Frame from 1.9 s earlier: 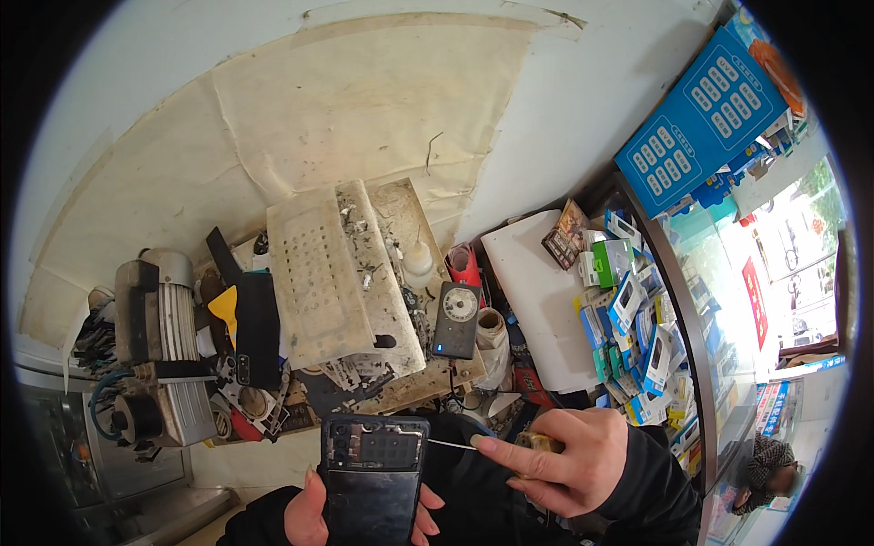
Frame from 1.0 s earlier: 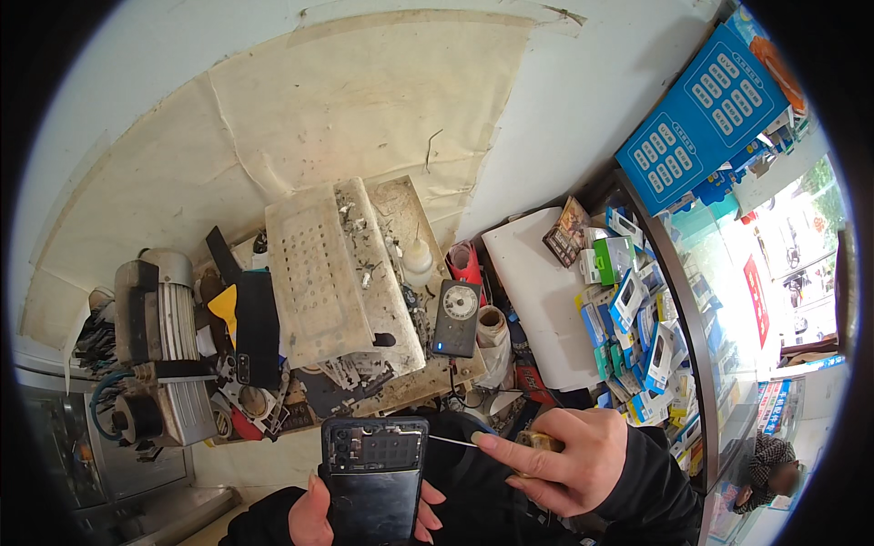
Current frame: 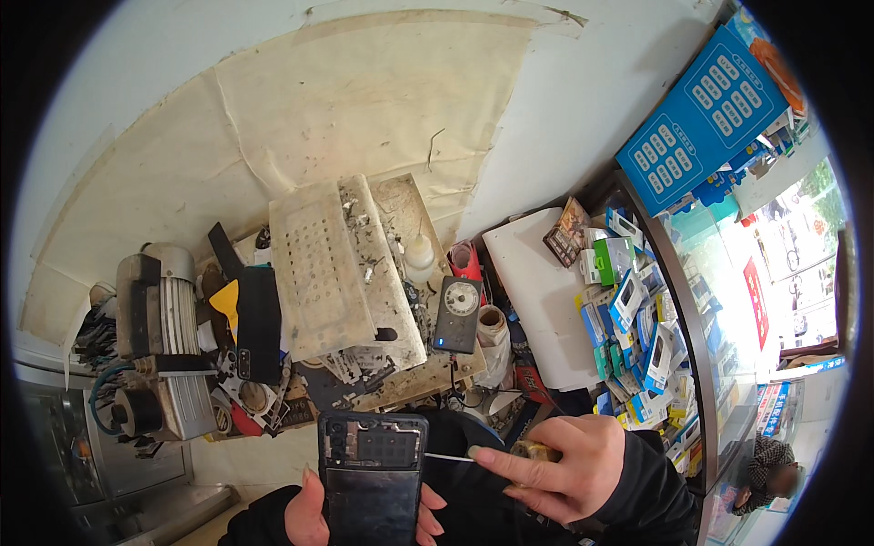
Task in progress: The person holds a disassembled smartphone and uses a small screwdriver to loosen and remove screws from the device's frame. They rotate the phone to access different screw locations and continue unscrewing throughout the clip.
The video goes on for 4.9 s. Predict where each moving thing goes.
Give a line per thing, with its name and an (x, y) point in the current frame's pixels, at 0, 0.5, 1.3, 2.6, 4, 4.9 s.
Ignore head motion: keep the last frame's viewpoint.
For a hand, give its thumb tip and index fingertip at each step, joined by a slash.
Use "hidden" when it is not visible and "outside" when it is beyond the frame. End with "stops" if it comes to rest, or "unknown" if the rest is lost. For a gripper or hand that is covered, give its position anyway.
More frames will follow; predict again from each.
black smartphone with back cover removed: (371, 487) (374, 487) (377, 487) (374, 487) (375, 481) (358, 475)
gold electric screwdriver-like tool with thin metal shaft: (527, 453) (529, 453) (531, 455) (524, 473) (516, 488) (505, 503)
left hand: (284, 457)/(425, 496) (292, 458)/(427, 493) (288, 459)/(426, 492) (273, 455)/(414, 461) (372, 522)/(417, 456) (360, 509)/(401, 444)
right hand: (513, 490)/(479, 457) (519, 491)/(483, 456) (520, 494)/(484, 459) (511, 508)/(477, 482) (506, 521)/(470, 497) (499, 532)/(460, 513)

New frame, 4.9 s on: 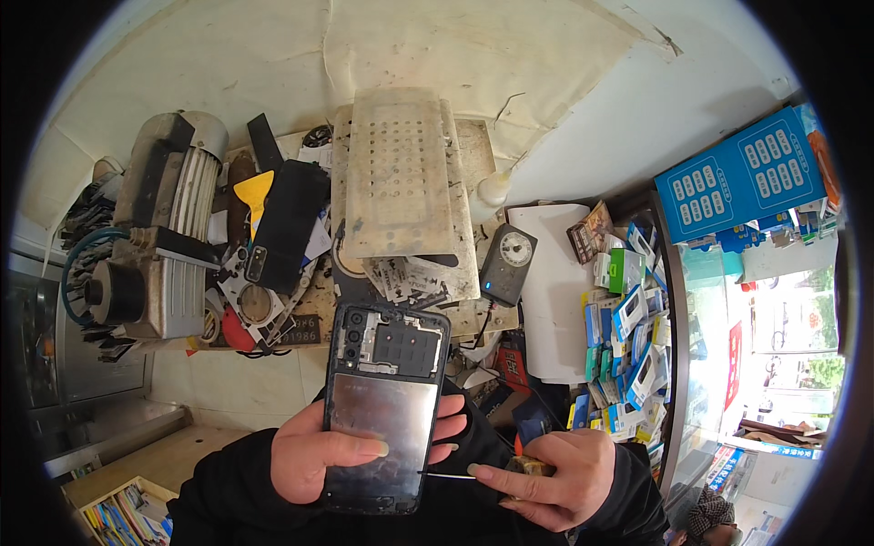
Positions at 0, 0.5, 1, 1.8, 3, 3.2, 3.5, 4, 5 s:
black smartphone with back cover removed: (384, 411) (383, 413) (379, 404) (369, 394) (367, 398) (364, 396) (364, 398) (366, 399) (382, 418)
gold electric screwdriver-like tool with thin metal shaft: (524, 468) (526, 469) (522, 470) (514, 475) (514, 469) (510, 471) (507, 477) (508, 480) (524, 431)
left hand: (387, 452)/(433, 384) (384, 455)/(433, 383) (380, 448)/(427, 375) (373, 434)/(417, 363) (366, 436)/(415, 367) (363, 437)/(413, 368) (364, 437)/(414, 369) (366, 438)/(412, 368) (387, 449)/(429, 389)
right hand: (506, 500)/(481, 472) (504, 505)/(477, 476) (504, 503)/(475, 474) (497, 510)/(465, 484) (494, 504)/(463, 474) (494, 505)/(462, 476) (493, 509)/(461, 482) (493, 512)/(462, 488) (498, 460)/(491, 403)

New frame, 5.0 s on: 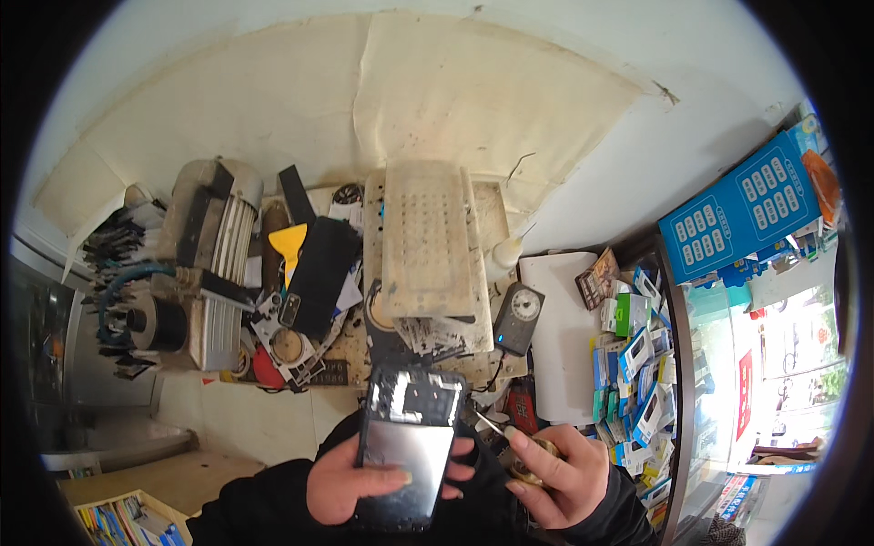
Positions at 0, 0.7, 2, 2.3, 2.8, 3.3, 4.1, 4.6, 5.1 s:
gold electric screwdriver-like tool with thin metal shaft: (530, 463) (507, 450) (493, 454) (488, 453) (486, 451) (488, 447) (489, 452) (483, 446) (482, 445)
left hand: (413, 476)/(448, 427) (410, 486)/(445, 443) (411, 488)/(445, 464) (413, 490)/(444, 459) (411, 489)/(443, 454) (407, 479)/(449, 462) (387, 454)/(454, 464) (369, 416)/(446, 443) (365, 413)/(449, 446)
right hand: (507, 489)/(502, 438) (492, 468)/(477, 418) (476, 471)/(465, 420) (475, 471)/(460, 420) (470, 467)/(455, 423) (469, 468)/(468, 445) (473, 462)/(472, 453) (468, 466)/(460, 426) (470, 467)/(458, 433)

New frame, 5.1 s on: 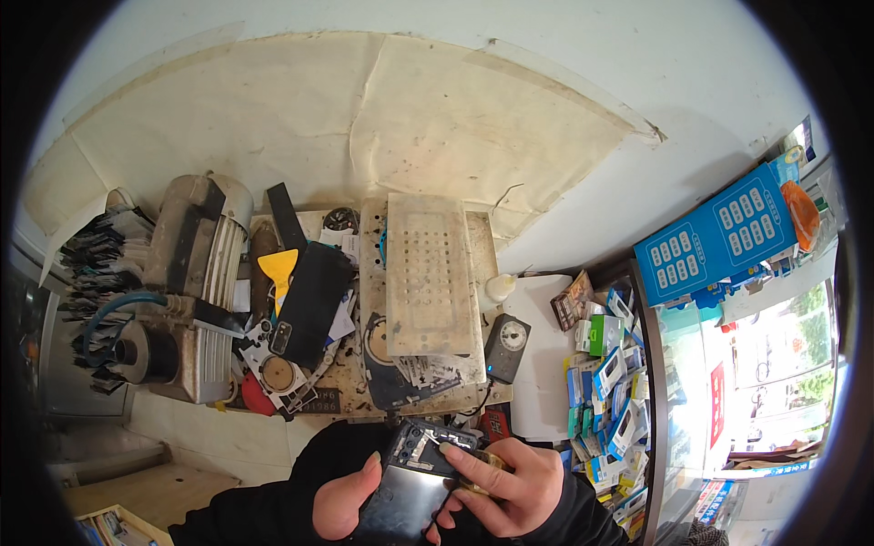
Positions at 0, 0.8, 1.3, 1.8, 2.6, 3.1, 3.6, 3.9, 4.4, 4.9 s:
black smartphone with back cover removed: (411, 486) (418, 489) (418, 489) (413, 486) (407, 486) (410, 483) (409, 479) (407, 480) (408, 478) (402, 465)
gold electric screwdriver-like tool with thin metal shaft: (479, 470) (493, 481) (492, 465) (490, 468) (464, 486) (464, 485) (463, 491) (463, 496) (459, 497) (455, 489)
left hand: (369, 446)/(445, 470) (380, 457)/(458, 481) (386, 457)/(445, 476) (367, 445)/(436, 465) (339, 442)/(427, 462) (359, 442)/(427, 455) (352, 432)/(432, 444) (352, 430)/(432, 441) (349, 429)/(430, 440) (366, 434)/(427, 433)
right hand: (468, 490)/(458, 460) (469, 510)/(446, 486) (476, 490)/(454, 457) (471, 495)/(450, 459) (452, 509)/(418, 478) (450, 512)/(420, 479) (444, 519)/(418, 486) (443, 522)/(414, 495) (443, 521)/(410, 495) (441, 517)/(403, 486)

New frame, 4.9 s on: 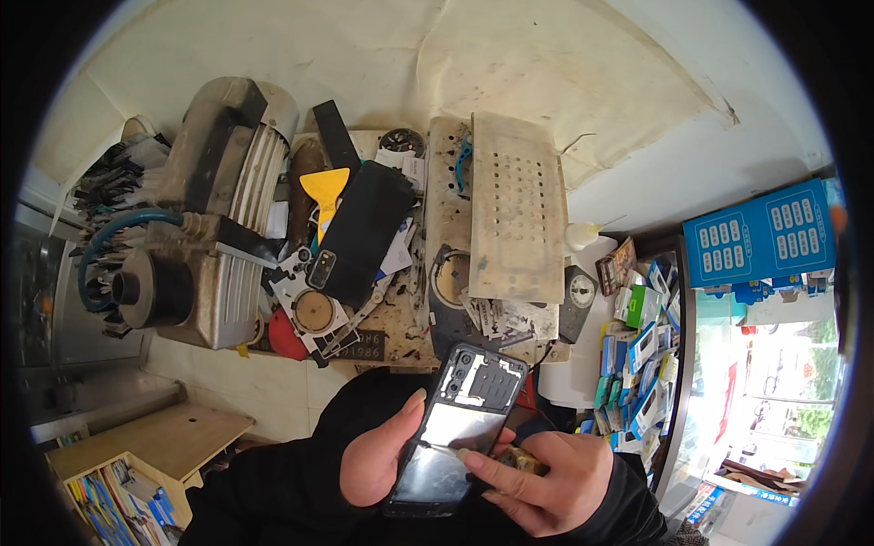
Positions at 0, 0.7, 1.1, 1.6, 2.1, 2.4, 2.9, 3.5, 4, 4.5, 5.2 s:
black smartphone with back cover removed: (457, 430) (464, 431) (466, 431) (465, 418) (466, 419) (464, 417) (462, 416) (452, 410) (451, 415) (446, 408) (446, 405)
gold electric screwdriver-like tool with thin metal shaft: (519, 463) (525, 465) (528, 466) (521, 465) (524, 455) (521, 459) (520, 466) (512, 474) stops
left hand: (422, 392)/(486, 392) (428, 386)/(502, 394) (427, 414)/(488, 397) (425, 368)/(500, 376) (421, 367)/(500, 374) (422, 362)/(496, 371) (414, 364)/(498, 378) (389, 356)/(495, 372) (371, 352)/(495, 371) (380, 352)/(489, 360) (384, 351)/(489, 359)
right hand: (494, 491)/(465, 458) (503, 495)/(472, 461) (502, 494)/(470, 466) (499, 495)/(466, 463) (501, 487)/(473, 447) (496, 492)/(468, 455) (489, 497)/(459, 459) (486, 503)/(454, 471) stops

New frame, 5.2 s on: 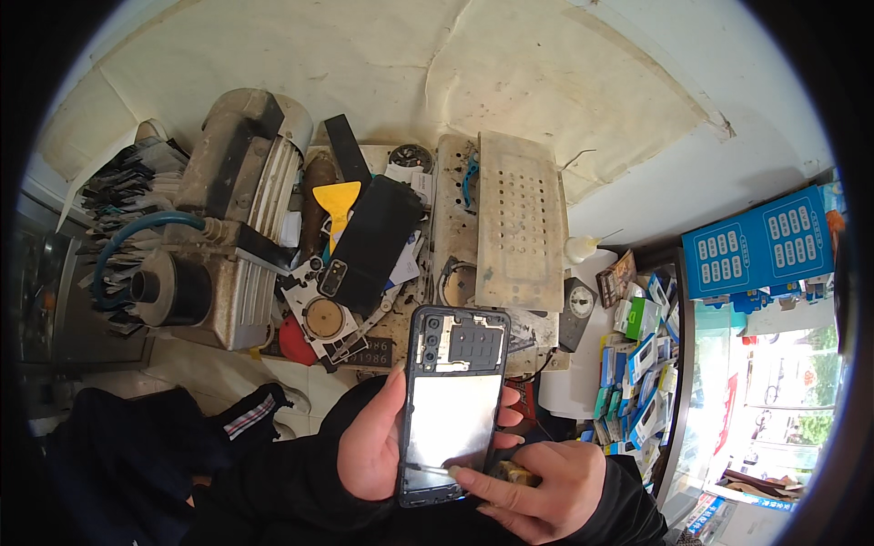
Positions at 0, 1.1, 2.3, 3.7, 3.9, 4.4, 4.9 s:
black smartphone with back cover removed: (452, 407) (430, 398) (448, 416) (415, 454) (427, 468) (443, 478) (458, 470)
gold electric screwdriver-like tool with thin metal shaft: (515, 475) (503, 490) (511, 476) (520, 440) (485, 463) (484, 491) (480, 413)
left hand: (395, 354)/(493, 364) (352, 344)/(470, 344) (355, 362)/(487, 372) (419, 471)/(455, 409) (419, 489)/(459, 433) (448, 503)/(491, 444) (460, 496)/(502, 447)
right hand: (487, 506)/(457, 474) (479, 516)/(448, 492) (488, 502)/(455, 474) (512, 464)/(528, 387) (481, 474)/(478, 410) (504, 355)/(502, 319) (533, 354)/(529, 321)

